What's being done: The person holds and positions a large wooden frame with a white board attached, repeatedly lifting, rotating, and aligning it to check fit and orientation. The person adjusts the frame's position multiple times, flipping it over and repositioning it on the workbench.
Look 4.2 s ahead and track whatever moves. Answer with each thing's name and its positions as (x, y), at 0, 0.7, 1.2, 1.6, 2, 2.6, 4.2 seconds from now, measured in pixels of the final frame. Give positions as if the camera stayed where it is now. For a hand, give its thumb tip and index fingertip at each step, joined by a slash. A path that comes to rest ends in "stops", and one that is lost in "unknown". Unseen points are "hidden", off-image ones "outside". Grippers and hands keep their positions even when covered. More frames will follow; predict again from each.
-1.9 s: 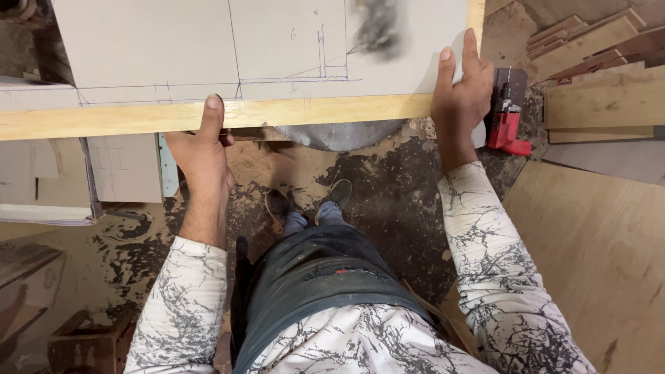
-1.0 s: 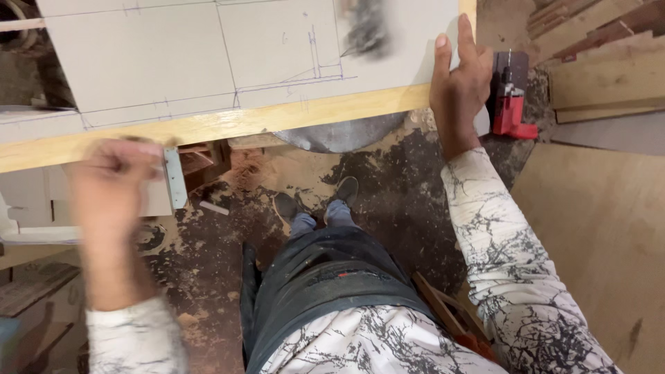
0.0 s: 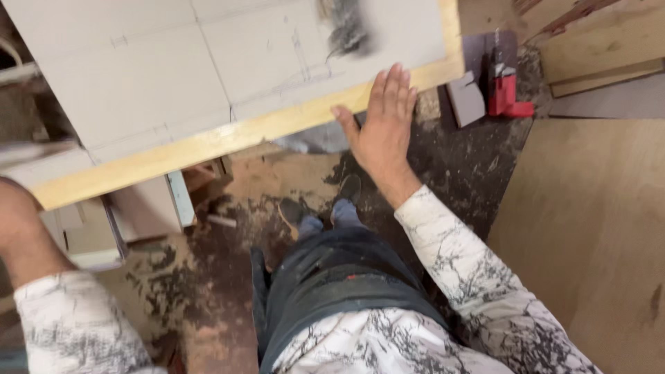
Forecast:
white marked board with wooden frame: (229, 57) (211, 53) (192, 53) (166, 52) (155, 58) (181, 78) hidden
left hand: (35, 165)/(23, 175) (118, 123)/(91, 135) (124, 142)/(102, 145) (146, 177)/(124, 182) (187, 211)/(174, 212) (262, 240)/(257, 235) (335, 244)/(328, 240)

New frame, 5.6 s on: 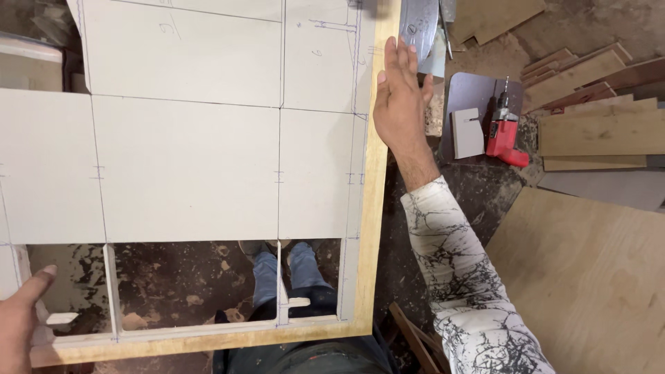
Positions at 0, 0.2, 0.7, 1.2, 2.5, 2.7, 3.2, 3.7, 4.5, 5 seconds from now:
white marked board with wooden frame: (187, 68) (187, 66) (189, 67) (184, 62) (208, 77) (225, 91) (253, 106) (249, 94) (286, 134) (328, 179)
left hand: (53, 275)/(58, 277) (52, 275)/(54, 278) (66, 283)/(28, 290) (57, 280)/(52, 278) (61, 296)/(77, 305) (101, 307)/(119, 311) (194, 319)/(206, 320) (223, 326)/(235, 324) (316, 362)/(315, 345) (113, 279)/(102, 274)
right hand: (383, 79)/(392, 43) (383, 77)/(393, 41) (387, 78)/(392, 43) (385, 74)/(393, 38) (391, 56)/(397, 21) (393, 52)/(397, 19) (400, 35)/(398, 20) (421, 192)/(442, 167) (400, 336)/(378, 325) (471, 329)/(449, 320)

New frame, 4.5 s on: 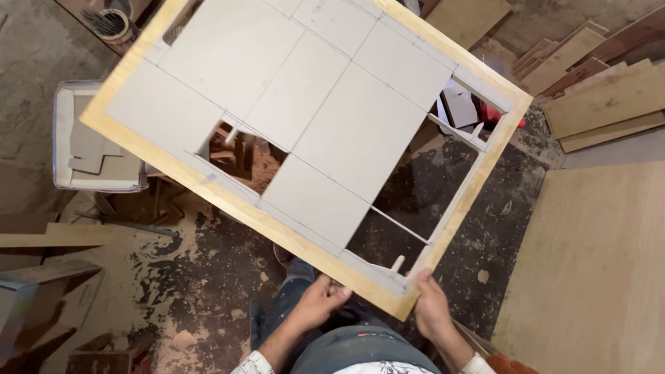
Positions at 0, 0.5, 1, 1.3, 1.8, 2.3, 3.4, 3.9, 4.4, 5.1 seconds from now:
white marked board with wooden frame: (303, 93) (338, 115) (369, 114) (367, 112) (377, 101) (376, 106) (379, 105) (383, 109) (382, 105) (383, 103)
left hand: (348, 289)/(347, 282) (183, 185)/(174, 188) (167, 163)/(172, 188) (169, 169)/(178, 205) (206, 203)/(221, 227) (211, 215)/(222, 237) (219, 224)/(228, 242) (222, 227)/(232, 246) (220, 225)/(231, 244) (217, 225)/(228, 243)
right hand: (427, 270)/(407, 272) (499, 264)/(479, 269) (530, 247)/(514, 265) (552, 245)/(531, 269) (483, 217)/(473, 215) (486, 220)/(473, 219) (494, 214)/(481, 213) (499, 216)/(484, 216) (499, 210)/(483, 208) (498, 215)/(481, 214)

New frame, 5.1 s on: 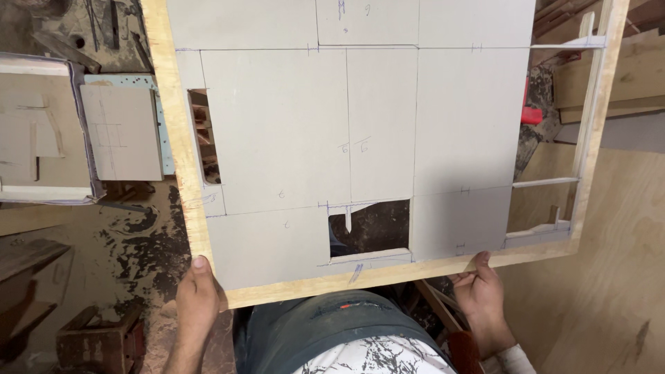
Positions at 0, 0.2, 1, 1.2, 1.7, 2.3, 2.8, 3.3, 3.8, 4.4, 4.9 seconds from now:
white marked board with wooden frame: (384, 119) (385, 126) (384, 119) (384, 117) (384, 114) (385, 112) (382, 115) (360, 123) (347, 127) (350, 126) (355, 124)
left hand: (200, 259)/(212, 265) (201, 257)/(214, 265) (206, 254)/(218, 262) (209, 256)/(221, 264) (210, 255)/(223, 262) (211, 254)/(224, 260) (200, 249)/(216, 256) (132, 209)/(145, 245) (75, 145)/(79, 190) (81, 146)/(87, 189) (94, 154)/(101, 192)
right hand: (488, 252)/(470, 243) (487, 253)/(471, 246) (488, 249)/(473, 243) (490, 242)/(478, 240) (493, 240)/(483, 238) (494, 240)/(482, 238) (486, 245)/(470, 236) (433, 274)/(409, 273) (381, 295)/(352, 304) (384, 292)/(354, 295) (391, 289)/(361, 292)

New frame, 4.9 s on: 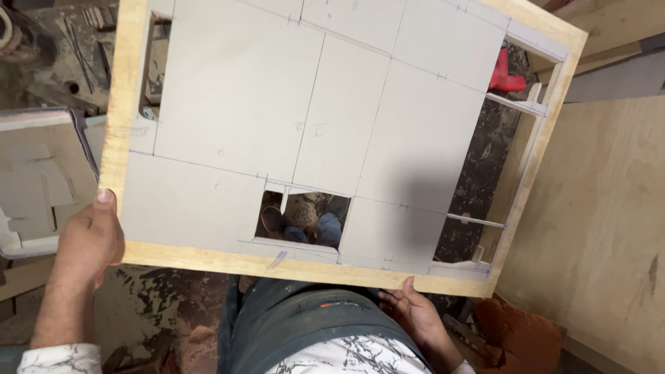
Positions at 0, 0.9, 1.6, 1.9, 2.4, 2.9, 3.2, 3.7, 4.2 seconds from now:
white marked board with wooden frame: (343, 121) (348, 110) (348, 101) (334, 99) (318, 104) (290, 91) (231, 69) (174, 47) (166, 4)
left hand: (104, 194)/(118, 229) (141, 221)/(157, 255) (203, 255)/(217, 259) (182, 254)/(189, 260) (248, 285)/(235, 287) (311, 268)/(312, 249) (228, 255)/(227, 239) (108, 228)/(99, 214) (71, 302)/(117, 285)
right hand: (411, 276)/(382, 284) (438, 249)/(420, 252) (475, 207)/(457, 209) (461, 207)/(444, 209) (413, 242)/(393, 248) (326, 279)/(310, 288) (342, 265)/(337, 254) (410, 143)/(410, 149) (385, 159)/(378, 169)

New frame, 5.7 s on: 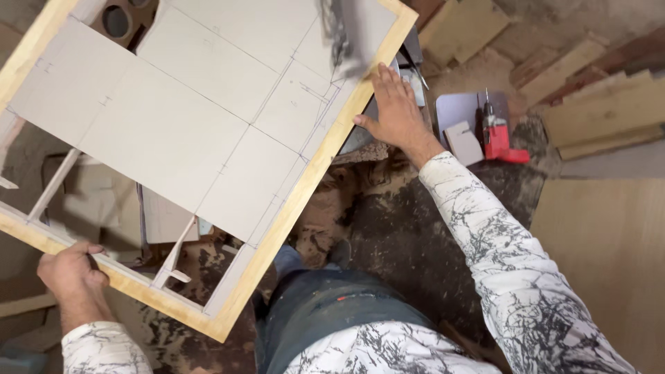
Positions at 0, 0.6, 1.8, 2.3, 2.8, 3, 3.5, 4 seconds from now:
white marked board with wooden frame: (208, 78) (218, 50) (218, 66) (250, 65) (271, 64) (264, 62) (313, 81) (320, 88)
left hand: (89, 246)/(72, 240) (12, 129)/(11, 127) (28, 179)/(35, 182) (21, 128)/(26, 127) (40, 101)/(34, 107) (216, 167)/(206, 171) (251, 182)/(252, 181) (208, 169)/(210, 177)
right hand: (355, 119)/(377, 75) (344, 163)/(389, 135) (336, 208)/(384, 185) (419, 153)/(439, 139) (421, 171)/(417, 168) (399, 185)/(396, 183) (276, 221)/(278, 221) (423, 155)/(416, 168)

